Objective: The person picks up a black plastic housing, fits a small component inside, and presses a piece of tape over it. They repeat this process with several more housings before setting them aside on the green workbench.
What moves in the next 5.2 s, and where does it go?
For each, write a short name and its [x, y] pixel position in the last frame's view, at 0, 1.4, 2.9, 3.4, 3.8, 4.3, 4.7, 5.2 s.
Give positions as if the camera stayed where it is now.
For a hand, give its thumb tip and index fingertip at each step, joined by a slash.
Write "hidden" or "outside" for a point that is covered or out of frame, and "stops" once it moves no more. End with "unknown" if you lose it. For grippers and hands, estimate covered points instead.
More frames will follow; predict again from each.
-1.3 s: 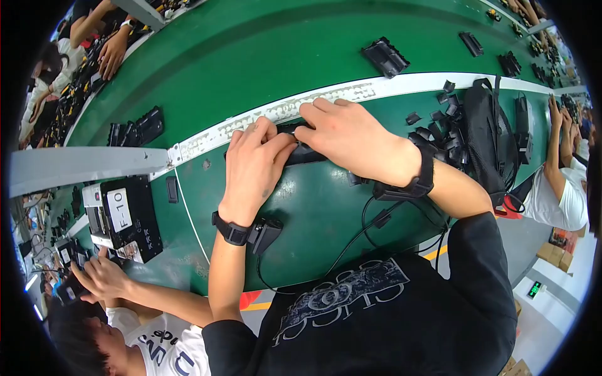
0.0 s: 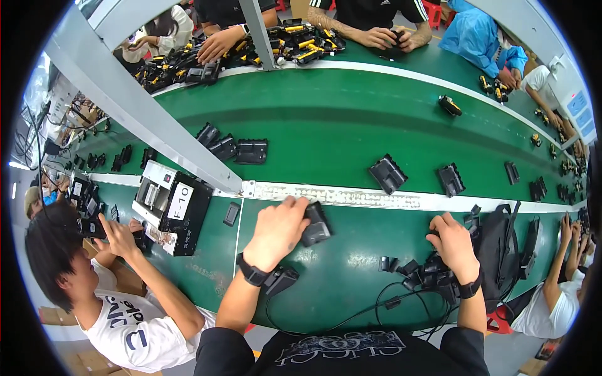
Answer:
black plastic housing: [313, 224] [364, 230] [363, 226] [376, 232] [426, 173] stops
black plastic housing: [251, 151] [251, 151] [251, 151] [251, 151] [318, 151] [345, 183] [354, 197] [356, 200]
small black component: [433, 232] [396, 221] hidden hidden hidden hidden hidden hidden
left hand: [304, 224]/[303, 206] [346, 236]/[341, 229] [351, 233]/[347, 227] [344, 225]/[346, 211] [302, 165]/[303, 148] [324, 199]/[326, 191] [333, 216]/[337, 208] [337, 219]/[340, 211]
right hand: [429, 232]/[436, 226] [395, 224]/[396, 217] [370, 236]/[369, 232] [368, 226]/[364, 218] [407, 215]/[411, 201] [392, 257]/[397, 241] [380, 266]/[383, 252] [396, 243]/[390, 233]

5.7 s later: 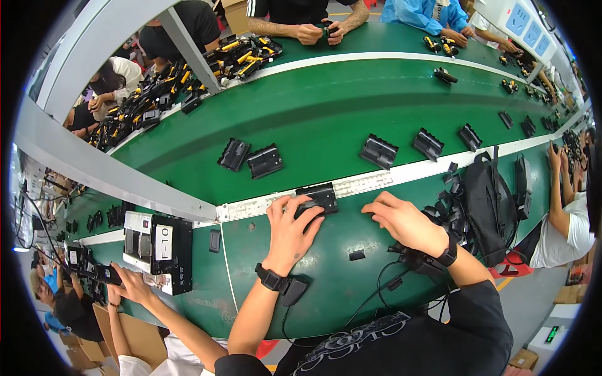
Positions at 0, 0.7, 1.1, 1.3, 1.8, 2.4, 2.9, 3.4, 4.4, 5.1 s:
black plastic housing: [316, 199] [323, 205] [322, 207] [322, 206] [327, 207] [411, 142] stops
black plastic housing: [264, 161] [264, 161] [264, 161] [264, 161] [264, 161] [301, 159] [308, 191] [314, 210] stops
small black component: [357, 255] [357, 255] [357, 255] [357, 255] [357, 255] [357, 255] [348, 254] [350, 228] [353, 193] hidden
left hand: [318, 220]/[319, 211] [321, 225]/[323, 214] [322, 229]/[321, 219] [322, 227]/[321, 218] [324, 227]/[319, 219] [298, 176]/[297, 162] [311, 204]/[307, 197] [315, 229]/[313, 221] [318, 231]/[317, 224] [318, 233]/[319, 226]
right hand: [376, 220]/[372, 214] [358, 222]/[363, 214] [335, 211]/[338, 203] [334, 210]/[336, 203] [337, 207]/[335, 202] [371, 196]/[371, 181] [351, 261]/[355, 249] [349, 236]/[350, 227] [359, 197]/[358, 189] [342, 210]/[342, 204]

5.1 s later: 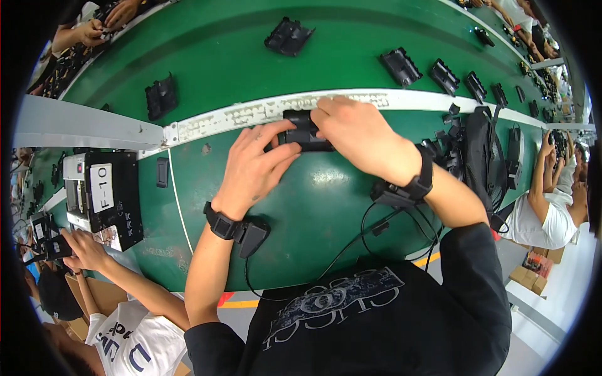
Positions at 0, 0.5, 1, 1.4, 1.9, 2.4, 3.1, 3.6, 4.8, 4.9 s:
black plastic housing: [307, 131] [390, 77] [414, 68] stops
black plastic housing: [289, 37] [289, 37] [304, 38] [296, 109] [308, 118] [312, 117] [310, 120] [312, 116] [367, 61] [367, 61]
black plastic housing: [161, 97] [161, 97] [161, 97] [161, 97] [161, 97] [161, 97] [161, 97] [161, 97] [255, 69] [264, 66]
small black component: hidden hidden hidden [387, 175] [374, 162] hidden hidden [383, 123] hidden hidden
left hand: [292, 158]/[294, 151] [286, 110]/[284, 96] [306, 62]/[302, 50] [289, 139]/[295, 124] [296, 153]/[305, 139] [298, 152]/[306, 139] [306, 152]/[314, 138] [298, 151]/[308, 139] [258, 73]/[249, 74] [262, 69]/[255, 71]
right hand: [325, 132]/[326, 124] [352, 108]/[355, 95] [391, 169]/[394, 151] [396, 180]/[399, 169] [378, 169]/[380, 157] [377, 159]/[377, 150] [395, 135]/[393, 133] [388, 124]/[390, 118] [359, 138]/[362, 132] [354, 139]/[358, 133]

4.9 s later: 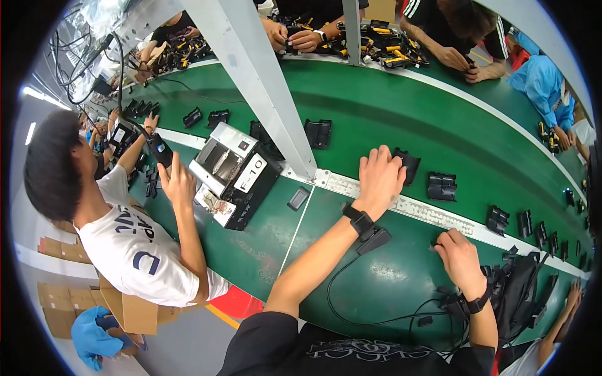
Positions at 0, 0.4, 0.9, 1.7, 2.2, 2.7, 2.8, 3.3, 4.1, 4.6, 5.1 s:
black plastic housing: [404, 166] [437, 175] stops
black plastic housing: [318, 133] [318, 133] [372, 149] [399, 220] [412, 225] [409, 190] [416, 177] [468, 195] stops
black plastic housing: [262, 135] [262, 135] [262, 135] [262, 135] [262, 135] [262, 135] [262, 135] [335, 146] [408, 235] stops
small black component: [435, 244] [429, 246] [431, 246] [415, 239] [421, 237] [418, 250] [418, 250] [415, 257] [415, 243] [410, 239] hidden
left hand: [403, 168]/[397, 166] [370, 135]/[368, 122] [375, 171]/[384, 157] [388, 240]/[393, 220] [384, 224]/[386, 214] [393, 206]/[395, 194] [388, 182]/[393, 167] [338, 164]/[340, 154] [387, 252]/[395, 250] stops
right hand: [439, 249]/[444, 246] [435, 247]/[440, 246] [432, 249]/[438, 246] [421, 242]/[426, 236] [425, 242]/[432, 237] [423, 253]/[429, 249] [425, 253]/[430, 250] [421, 258]/[426, 254] [420, 247]/[426, 243] [415, 241]/[422, 237] [415, 241]/[418, 235]

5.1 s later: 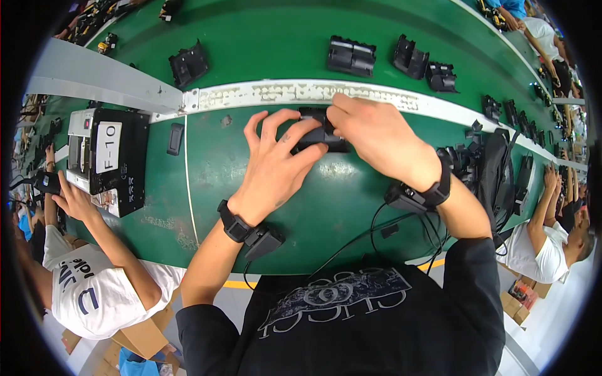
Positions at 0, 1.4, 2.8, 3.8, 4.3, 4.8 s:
black plastic housing: [323, 130] [437, 43] stops
black plastic housing: [189, 64] [225, 57] [307, 132] [287, 111] [291, 125] [291, 124]
small black component: hidden hidden hidden [317, 116] [316, 128] [317, 122]
left hand: [313, 157]/[319, 152] [229, 63]/[226, 46] [305, 137]/[307, 122] [302, 126]/[294, 116] [307, 133]/[301, 125] [307, 130]/[303, 125]
right hand: [341, 133]/[341, 125] [408, 192]/[415, 168] [371, 126]/[364, 118] [331, 116]/[325, 107] [329, 128]/[325, 120] [327, 126]/[329, 117]

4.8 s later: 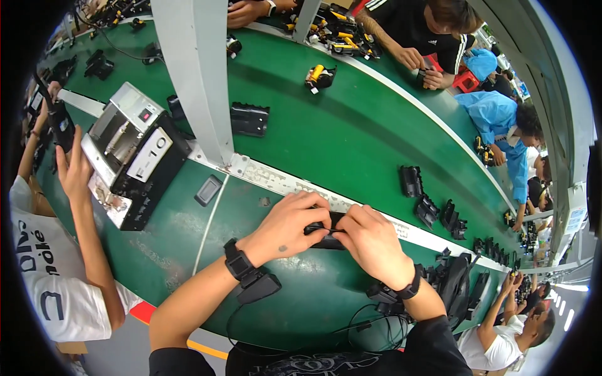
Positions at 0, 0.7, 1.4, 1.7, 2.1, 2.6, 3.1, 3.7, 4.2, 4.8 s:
black plastic housing: [327, 230] [334, 233] [399, 181] stops
black plastic housing: [248, 119] [248, 119] [270, 129] [329, 186] [347, 221] [347, 220] [346, 217] [329, 200] [326, 204] [330, 216]
left hand: [322, 233]/[322, 229] [315, 229]/[312, 224] [255, 147]/[265, 129] [301, 200]/[316, 182] [325, 235]/[339, 218] [324, 235]/[339, 218] [327, 234]/[340, 217] [331, 223]/[339, 204] [330, 220]/[338, 203] [325, 214]/[331, 197]
right hand: [339, 236]/[345, 230] [330, 229]/[327, 224] [400, 269]/[409, 255] [402, 285]/[410, 277] [402, 280]/[409, 274] [411, 277]/[416, 272] [398, 260]/[399, 252] [384, 266]/[373, 257] [388, 261]/[373, 250] [361, 238]/[358, 231]

